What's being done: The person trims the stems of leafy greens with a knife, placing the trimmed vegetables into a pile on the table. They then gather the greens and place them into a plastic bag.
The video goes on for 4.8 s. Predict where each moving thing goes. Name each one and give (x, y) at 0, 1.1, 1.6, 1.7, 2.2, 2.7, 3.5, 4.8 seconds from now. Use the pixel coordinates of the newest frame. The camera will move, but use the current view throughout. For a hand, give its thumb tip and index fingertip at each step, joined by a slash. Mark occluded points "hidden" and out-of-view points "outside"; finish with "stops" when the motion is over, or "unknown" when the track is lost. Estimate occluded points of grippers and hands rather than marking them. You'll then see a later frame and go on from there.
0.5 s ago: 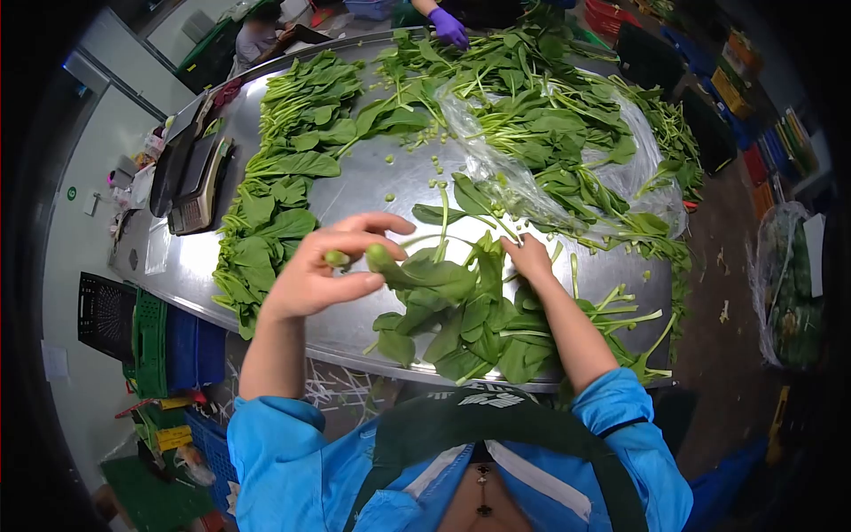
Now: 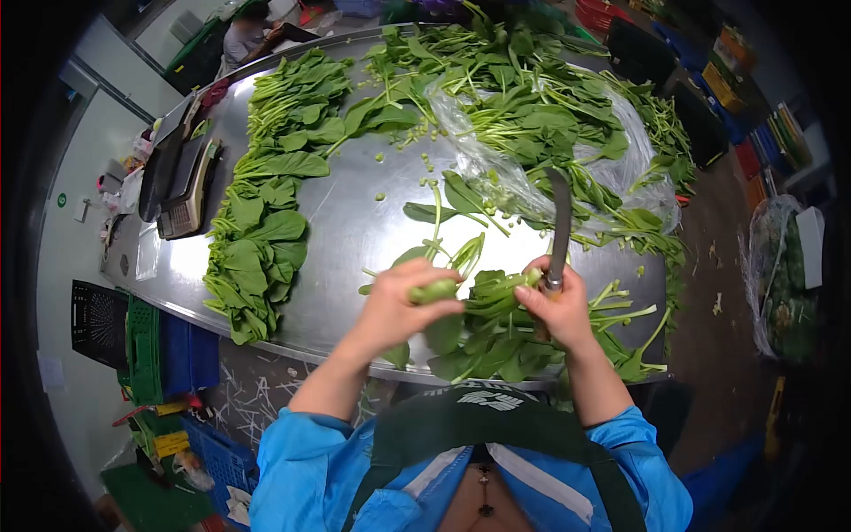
curved knife: (560, 229) (586, 284) (485, 217) (485, 218) (509, 292) (552, 303) (468, 245) (567, 302)
bunch of leafy greens: (433, 295) (411, 287) (360, 304) (366, 303) (451, 300) (465, 313) (411, 301) (460, 327)
leafy green stalk: (503, 289) (520, 336) hidden hidden hidden hidden hidden hidden
left hand: (454, 307)/(453, 282) (447, 305)/(432, 261) (369, 312)/(367, 284) (379, 309)/(376, 287) (474, 317)/(469, 291) (492, 339)/(488, 310) (426, 324)/(420, 295) (484, 360)/(482, 348)
right hand: (517, 291)/(526, 271) (545, 331)/(551, 314) (468, 242)/(494, 228) (468, 245)/(488, 231) (521, 326)/(530, 315) (543, 327)/(548, 313) (455, 296)/(454, 284) (558, 327)/(567, 321)

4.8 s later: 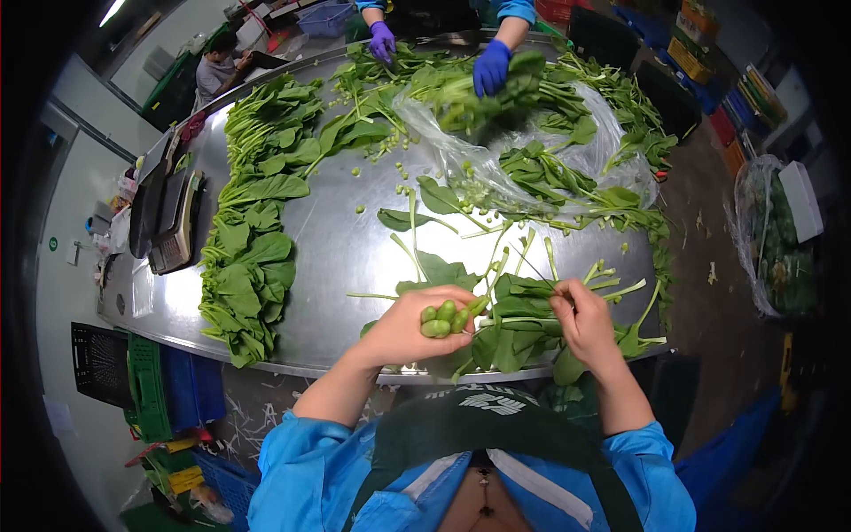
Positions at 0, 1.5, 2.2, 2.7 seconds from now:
curved knife: (545, 279) (441, 285) hidden hidden
bunch of leafy greens: (445, 319) (223, 292) hidden hidden
heap of loose leaves and stalks: (521, 327) (521, 327) (548, 321) (638, 286)
left hand: (469, 342)/(465, 331) (282, 295)/(275, 279) (460, 328)/(465, 273) (651, 282)/(654, 238)
right hand: (540, 304)/(548, 298) (446, 322)/(451, 304) (551, 377)/(559, 355) (680, 324)/(686, 308)

